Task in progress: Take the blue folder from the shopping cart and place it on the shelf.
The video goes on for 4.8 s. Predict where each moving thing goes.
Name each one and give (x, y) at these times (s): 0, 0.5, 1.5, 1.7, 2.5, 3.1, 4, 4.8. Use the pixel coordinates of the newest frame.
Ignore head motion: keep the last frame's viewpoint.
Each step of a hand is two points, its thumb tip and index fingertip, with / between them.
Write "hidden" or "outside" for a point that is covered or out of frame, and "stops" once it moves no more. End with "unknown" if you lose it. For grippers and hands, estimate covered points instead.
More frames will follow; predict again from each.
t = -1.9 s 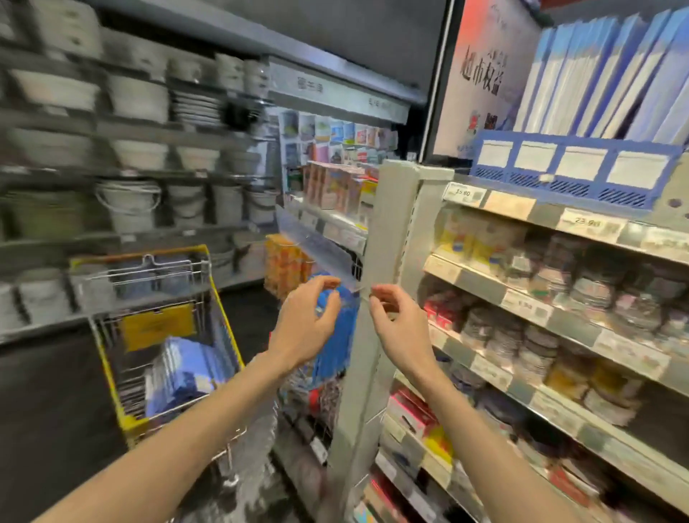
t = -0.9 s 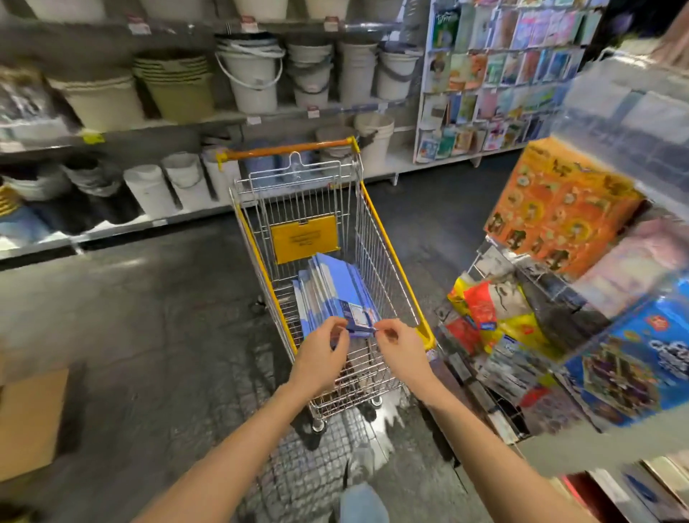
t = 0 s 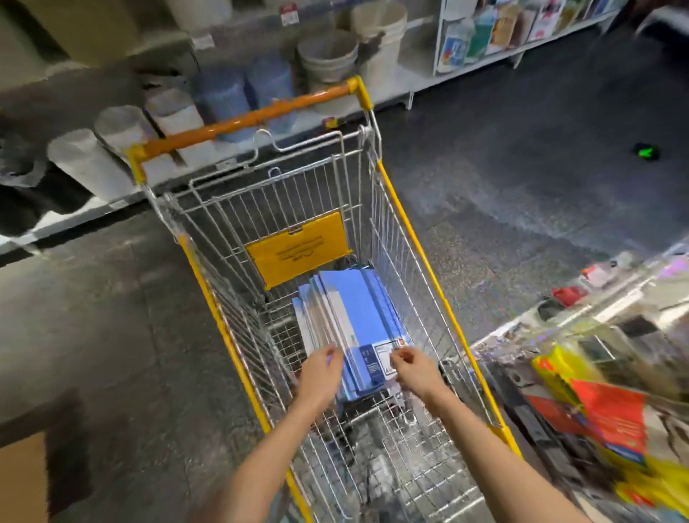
first pair of blue folders: (363, 324) (363, 324) (399, 311) (400, 307) (378, 273) (330, 252) hidden hidden
left hand: (340, 347)/(338, 342) (344, 315)/(332, 313) (349, 284)/(356, 283) (346, 286)/(354, 284) (322, 256)/(318, 272) (88, 182)/(150, 214) unknown
right hand: (392, 358)/(387, 363) (370, 331)/(367, 339) (390, 316)/(403, 312) (395, 312)/(405, 317) (390, 281)/(389, 279) outside/(473, 428) unknown

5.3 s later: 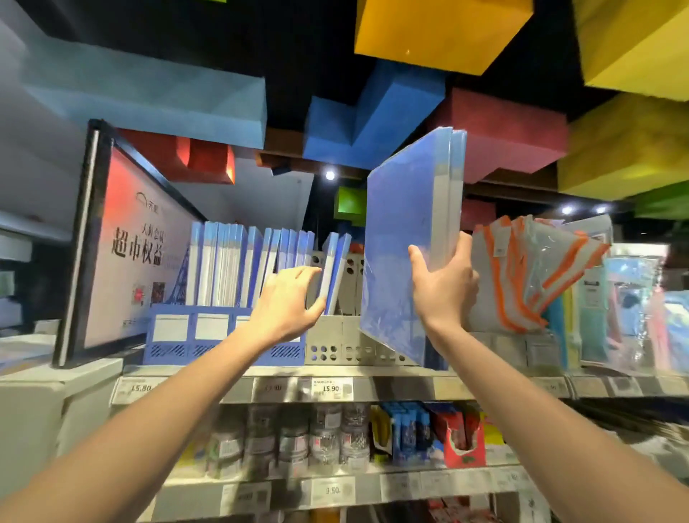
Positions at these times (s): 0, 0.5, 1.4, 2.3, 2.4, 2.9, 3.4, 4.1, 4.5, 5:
first pair of blue folders: (411, 246) (389, 238) (350, 250) (344, 259) (345, 258) (344, 236) (337, 247) (334, 268) (335, 271) (340, 268)
left hand: (325, 295)/(319, 267) (342, 287)/(344, 262) (324, 298)/(327, 268) (322, 297)/(325, 268) (321, 297)/(325, 268) (321, 297)/(323, 267) (321, 297)/(321, 266) (321, 295)/(321, 267) stops
right hand: (416, 244)/(446, 238) (389, 233)/(410, 231) (348, 239)/(363, 239) (342, 266)/(344, 263) (346, 267)/(347, 263) (342, 263)/(353, 249) (329, 272)/(334, 262) (328, 296)/(328, 283) (327, 295)/(336, 277) (333, 303)/(337, 291)

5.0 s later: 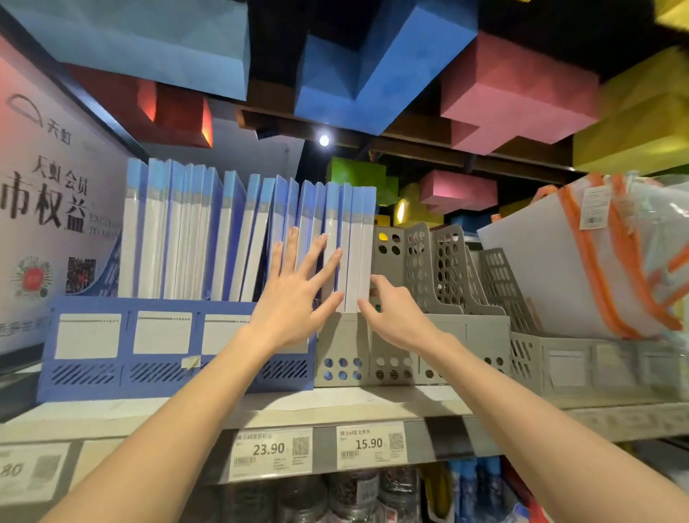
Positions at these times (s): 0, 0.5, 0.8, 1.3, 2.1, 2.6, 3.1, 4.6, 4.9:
left hand: (342, 291)/(338, 247) (348, 377)/(337, 351) outside unknown
right hand: (359, 297)/(363, 278) (420, 390)/(416, 399) outside unknown

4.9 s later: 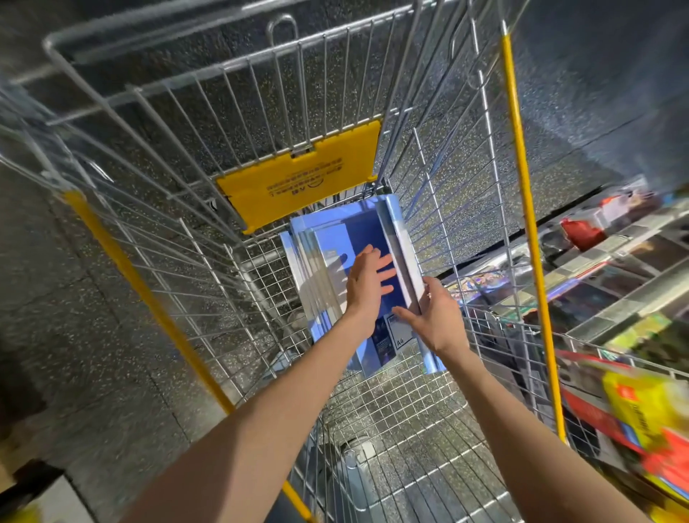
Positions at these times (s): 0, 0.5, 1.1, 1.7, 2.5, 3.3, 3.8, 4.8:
second pair of blue folders: (407, 275) (432, 274) (472, 362) outside hidden hidden hidden hidden
left hand: (376, 255)/(373, 251) (372, 265)/(369, 256) (407, 327)/(388, 337) unknown
right hand: (392, 311)/(421, 283) (435, 294)/(453, 289) (568, 457)/(562, 433) unknown

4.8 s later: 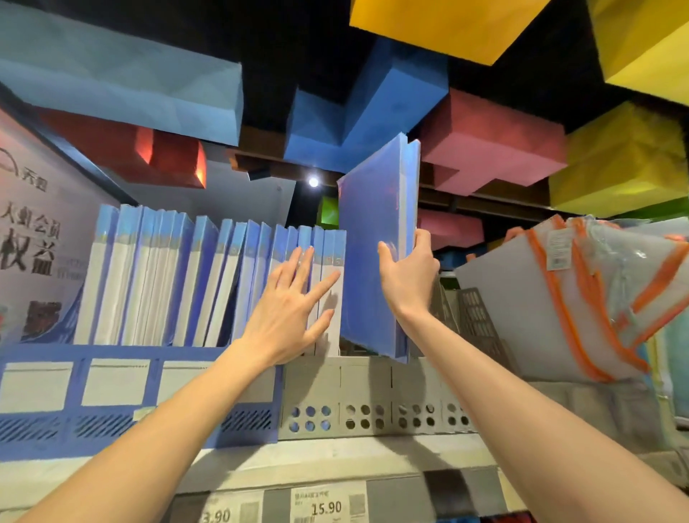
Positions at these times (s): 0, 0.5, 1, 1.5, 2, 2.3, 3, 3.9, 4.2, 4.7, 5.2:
second pair of blue folders: (379, 246) (370, 249) (368, 269) (354, 289) (352, 290) (351, 291) (360, 291) hidden hidden hidden hidden
left hand: (332, 307)/(333, 266) (331, 318)/(330, 274) (328, 318)/(330, 276) (328, 319)/(330, 277) (329, 319)/(330, 277) (328, 318)/(328, 276) (322, 361)/(320, 327) unknown
right hand: (387, 243)/(401, 244) (373, 248)/(388, 243) (365, 275)/(378, 275) (345, 297)/(355, 295) (343, 307)/(359, 284) (346, 316)/(359, 291) (364, 374)/(370, 338) unknown

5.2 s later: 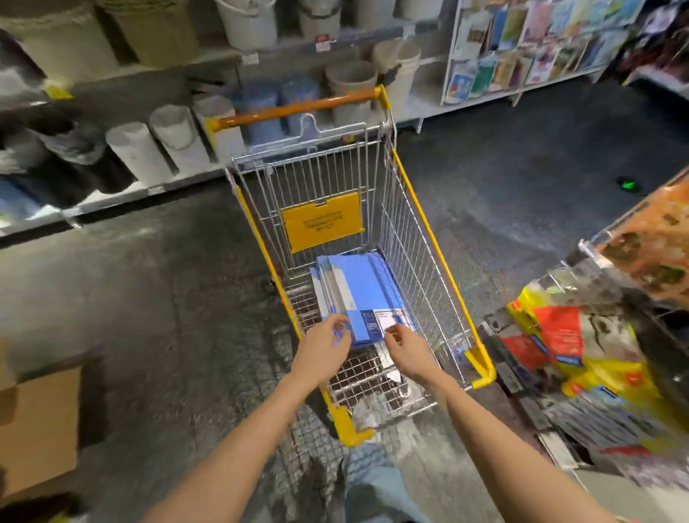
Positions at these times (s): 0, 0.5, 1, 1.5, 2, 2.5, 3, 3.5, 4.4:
third pair of blue folders: (366, 295) (366, 295) (366, 295) (370, 295) (379, 293) (379, 289) (391, 283) (394, 268) (432, 183)
left hand: (349, 330)/(349, 320) (340, 290)/(337, 289) (350, 279)/(336, 285) (345, 268)/(349, 272) (350, 272)/(334, 273) (357, 259)/(365, 257) (358, 248)/(364, 254) (359, 244)/(360, 250) (353, 130)/(352, 142)
right hand: (386, 335)/(386, 337) (371, 307)/(371, 313) (364, 296)/(364, 304) (356, 291)/(369, 287) (372, 281)/(373, 285) (380, 276)/(379, 280) (380, 281)/(390, 277) (391, 250)/(402, 248) (507, 206)/(502, 186)

